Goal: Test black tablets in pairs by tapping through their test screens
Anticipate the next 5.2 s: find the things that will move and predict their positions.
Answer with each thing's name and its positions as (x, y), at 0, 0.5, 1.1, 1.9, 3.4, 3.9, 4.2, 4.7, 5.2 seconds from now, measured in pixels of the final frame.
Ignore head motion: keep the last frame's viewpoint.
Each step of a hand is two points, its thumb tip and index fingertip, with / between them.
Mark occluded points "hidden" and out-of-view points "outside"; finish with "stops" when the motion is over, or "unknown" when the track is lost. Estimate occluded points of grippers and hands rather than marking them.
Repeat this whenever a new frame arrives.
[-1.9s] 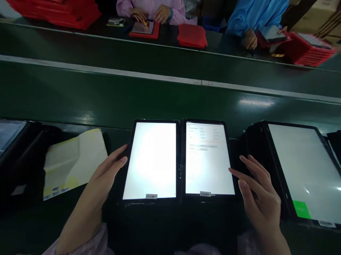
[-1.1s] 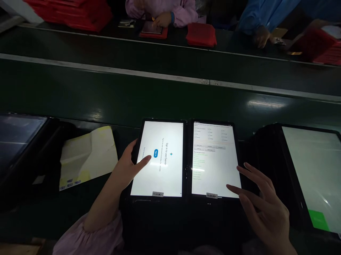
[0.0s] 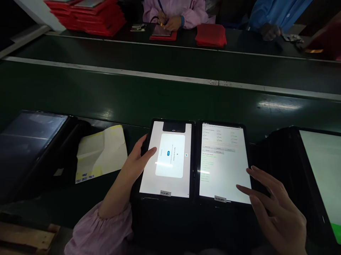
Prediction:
left hand: (155, 144)/(145, 134) (160, 159)/(144, 139) (159, 149)/(146, 137) (150, 178)/(165, 172) unknown
right hand: (249, 191)/(233, 187) (252, 191)/(236, 186) (250, 191)/(235, 186) (258, 187)/(244, 186) unknown

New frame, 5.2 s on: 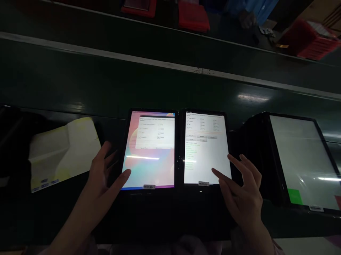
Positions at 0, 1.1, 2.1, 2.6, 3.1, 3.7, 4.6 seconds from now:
left hand: (129, 164)/(105, 138) (126, 173)/(119, 151) (122, 152)/(115, 141) unknown
right hand: (221, 175)/(210, 171) (210, 182)/(199, 179) (231, 155)/(222, 151) (225, 144)/(216, 138) (224, 147)/(214, 144) (225, 147)/(214, 144) (227, 143)/(216, 139)

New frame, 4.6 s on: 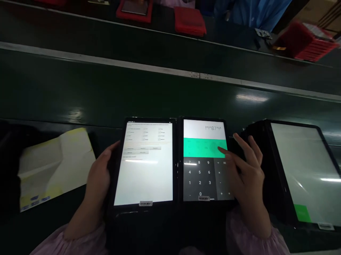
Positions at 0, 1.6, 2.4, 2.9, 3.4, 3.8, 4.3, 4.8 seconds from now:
black tablet with barcode sticker: (145, 163) (126, 202) (151, 64) (159, 65) (152, 66) stops
left hand: (110, 147)/(120, 142) (113, 172)/(117, 148) (152, 54)/(139, 49) (146, 78)/(142, 73) (122, 155)/(120, 146) (119, 160)/(122, 150) (120, 145)/(121, 139) (122, 139)/(123, 134)
right hand: (226, 154)/(215, 148) (159, 212)/(185, 153) unknown

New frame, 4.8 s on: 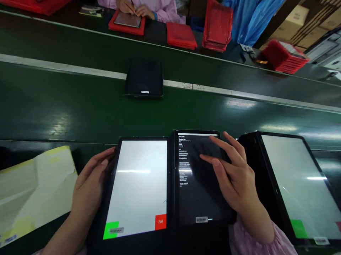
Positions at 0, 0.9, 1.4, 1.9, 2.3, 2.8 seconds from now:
left hand: (110, 158)/(112, 151) (112, 160)/(115, 157) stops
right hand: (214, 158)/(199, 154) (192, 191)/(185, 203) (187, 189)/(179, 196) (204, 155)/(199, 143) (211, 154)/(200, 142) (210, 155)/(198, 146)

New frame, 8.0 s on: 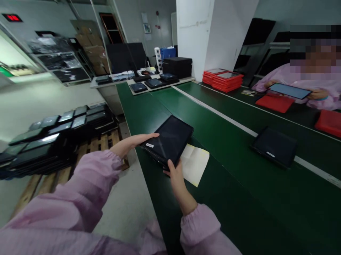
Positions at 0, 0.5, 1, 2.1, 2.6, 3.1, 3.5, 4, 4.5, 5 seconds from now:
black tablet with fox wallpaper: hidden (210, 185) (238, 234) (232, 230) (228, 226) (231, 227) (231, 228) (234, 226) (233, 226) (231, 224)
black tablet with red wallpaper: (169, 140) (248, 214) outside outside outside outside outside outside outside outside
left hand: (162, 135)/(156, 141) (202, 204)/(202, 191) (223, 220)/(215, 211) (265, 211)/(257, 201) (262, 209)/(254, 199) (256, 212)/(254, 196) (254, 199)/(253, 197) (215, 213)/(212, 197) (202, 233)/(193, 218) (209, 232)/(200, 205)
right hand: (167, 156)/(173, 151) (248, 238)/(252, 225) outside outside outside outside outside outside outside outside

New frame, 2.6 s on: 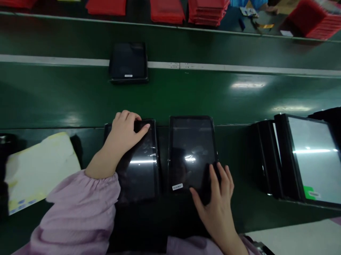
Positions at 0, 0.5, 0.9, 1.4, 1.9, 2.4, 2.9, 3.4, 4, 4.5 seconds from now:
black tablet with fox wallpaper: (133, 161) (135, 160) (136, 160) (132, 159) (132, 160) (133, 159) (134, 161) (126, 169) (112, 191) (98, 211)
black tablet with red wallpaper: (192, 154) (193, 154) (192, 154) (193, 153) (193, 153) (194, 154) (223, 149) (224, 153) (199, 184) (198, 181)
left hand: (146, 123)/(141, 121) (141, 131)/(137, 119) (134, 122)/(136, 121) (101, 174)/(101, 161) (100, 202)/(100, 194) (110, 191)/(102, 176) (108, 161)/(114, 142) (173, 164)/(173, 159) unknown
right hand: (192, 185)/(208, 162) (174, 182)/(181, 157) (171, 177)/(177, 154) (170, 176)/(175, 153) (168, 176)/(171, 154) (176, 178)/(175, 156) (230, 174)/(224, 156) (206, 123)/(206, 125) (148, 179)/(150, 177) (128, 225)/(131, 206)

